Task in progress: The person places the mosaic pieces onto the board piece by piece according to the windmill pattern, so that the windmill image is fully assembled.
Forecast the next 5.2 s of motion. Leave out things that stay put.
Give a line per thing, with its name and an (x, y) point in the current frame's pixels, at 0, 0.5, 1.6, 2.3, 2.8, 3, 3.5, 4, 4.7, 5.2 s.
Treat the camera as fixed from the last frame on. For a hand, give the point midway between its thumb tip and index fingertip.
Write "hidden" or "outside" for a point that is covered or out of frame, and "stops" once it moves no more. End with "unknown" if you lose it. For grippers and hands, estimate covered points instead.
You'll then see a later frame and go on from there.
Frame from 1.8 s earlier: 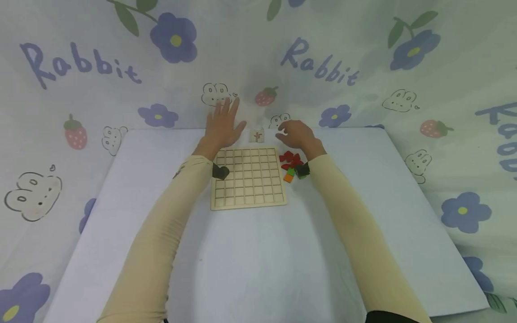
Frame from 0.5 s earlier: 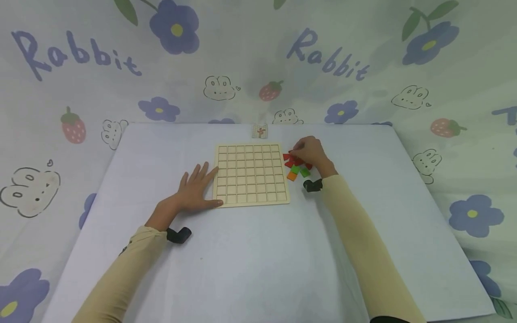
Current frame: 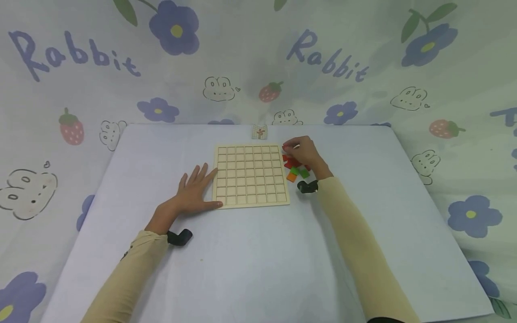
red quarter-circle tile: (288, 147) (276, 144) (251, 155) stops
right hand: (280, 147) (269, 146) (246, 152) (244, 154) (255, 151) (267, 152) (294, 152) (296, 155) (297, 161) (297, 162)

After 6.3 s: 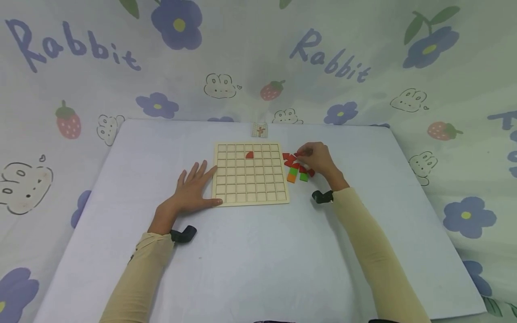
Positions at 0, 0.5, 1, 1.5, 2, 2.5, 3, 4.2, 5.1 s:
red quarter-circle tile: (297, 154) (286, 151) (268, 156) (258, 162) (252, 162) stops
right hand: (294, 155) (280, 152) (264, 156) (251, 162) (245, 163) (245, 166) (244, 164) (261, 154) (281, 157)

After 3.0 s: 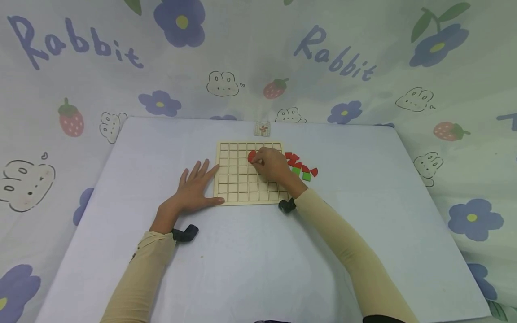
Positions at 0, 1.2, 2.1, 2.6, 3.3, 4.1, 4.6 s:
red quarter-circle tile: (288, 155) hidden (289, 156) (289, 159) (283, 154) (271, 155) (265, 157)
right hand: (247, 163) (264, 153) (284, 156) (285, 160) (278, 153) (266, 156) (260, 159)

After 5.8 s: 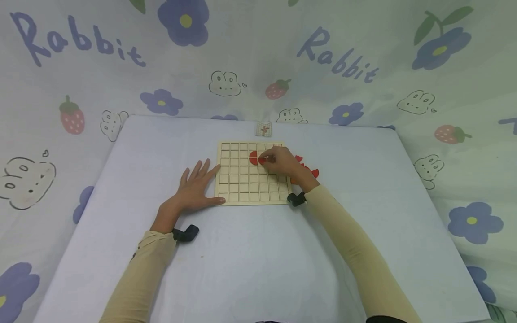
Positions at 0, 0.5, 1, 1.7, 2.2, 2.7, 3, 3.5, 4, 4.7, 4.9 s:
right hand: (257, 161) (258, 165) (258, 159) (257, 163) (255, 162) (257, 161) (257, 162) (258, 162) (268, 159) (301, 161) (306, 163)

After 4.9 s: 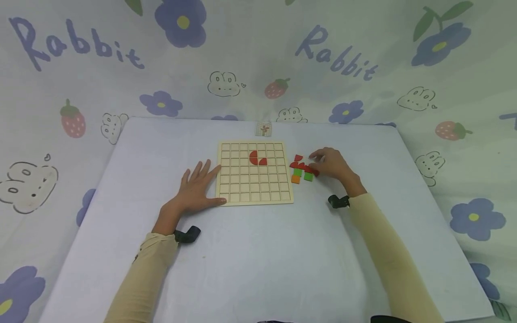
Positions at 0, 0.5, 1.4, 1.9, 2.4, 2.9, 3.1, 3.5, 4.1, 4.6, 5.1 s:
red quarter-circle tile: (293, 165) (293, 165) (293, 165) (293, 165) (292, 160) (286, 156) (280, 159) (273, 159) stops
right hand: (307, 162) (313, 172) (303, 172) (297, 163) (289, 160) (282, 153) (277, 157) (270, 157) (276, 156) (291, 151) (295, 155)

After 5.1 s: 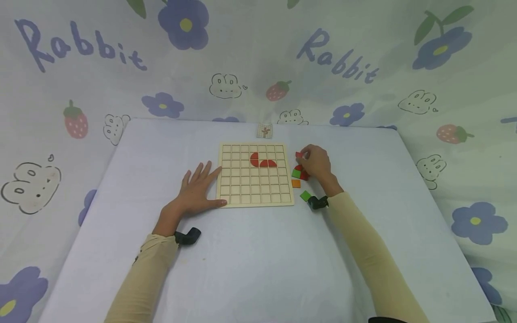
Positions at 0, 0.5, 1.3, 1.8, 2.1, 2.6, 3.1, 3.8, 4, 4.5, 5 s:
red quarter-circle tile: (299, 155) (291, 156) (269, 166) (264, 172) stops
right hand: (296, 156) (284, 156) (263, 169) (258, 177) (258, 178) (259, 175) (259, 172) (267, 172) (273, 173) (287, 175) (303, 175)

